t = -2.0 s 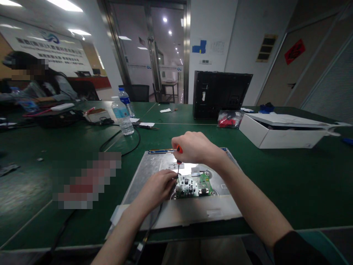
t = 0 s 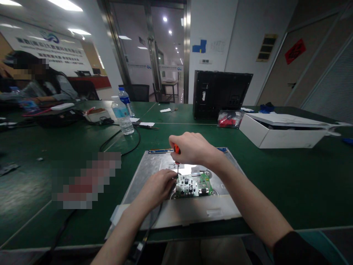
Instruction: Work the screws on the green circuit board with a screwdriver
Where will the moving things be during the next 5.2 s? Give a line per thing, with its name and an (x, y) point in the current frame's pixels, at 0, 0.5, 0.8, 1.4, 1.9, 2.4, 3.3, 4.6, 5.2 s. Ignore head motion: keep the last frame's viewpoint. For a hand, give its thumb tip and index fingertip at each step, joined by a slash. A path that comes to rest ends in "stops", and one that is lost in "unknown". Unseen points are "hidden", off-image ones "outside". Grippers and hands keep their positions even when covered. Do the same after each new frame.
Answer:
right hand: (174, 154)/(174, 149) (175, 153)/(173, 147) (165, 155)/(175, 150) (170, 151)/(177, 151) (172, 152)/(176, 151) (173, 150)/(178, 149) (169, 151)/(178, 150) (175, 151)/(175, 145) (175, 152)/(174, 146)

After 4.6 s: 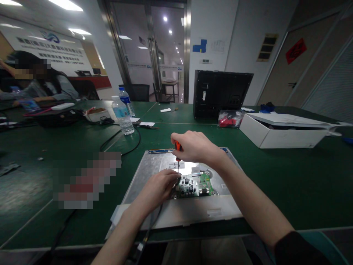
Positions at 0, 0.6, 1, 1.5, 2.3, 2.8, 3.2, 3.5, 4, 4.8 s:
orange and black screwdriver: (179, 155) (178, 155) (178, 155) (179, 155) (179, 149) (183, 133) (185, 132) (186, 131) (185, 131) (181, 144)
left hand: (174, 181)/(181, 179) (172, 179)/(178, 178) (173, 179)/(180, 178) (173, 179)/(180, 178) (173, 179)/(180, 178) (168, 176)/(174, 174) (167, 170)/(169, 172) (174, 165)/(173, 167) (171, 180)/(172, 184) (175, 195)/(177, 198)
right hand: (176, 151)/(175, 145) (175, 152)/(175, 146) (177, 151)/(175, 147) (171, 155)/(176, 145) (177, 148)/(175, 141) (180, 135)/(182, 134) (181, 135)/(184, 133) (183, 134)/(185, 132) (181, 135)/(184, 134) (172, 148)/(180, 144)

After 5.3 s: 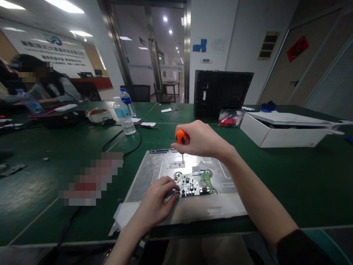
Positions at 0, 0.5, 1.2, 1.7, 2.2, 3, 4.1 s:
orange and black screwdriver: (182, 142) (180, 146) (181, 154) (182, 154) (178, 165) (178, 169) (178, 170)
right hand: (173, 147)/(181, 144) (172, 152)/(180, 147) (173, 162)/(179, 154) (173, 161)/(179, 154) (174, 177)/(179, 167) (175, 181)/(178, 170) (176, 180)/(177, 172)

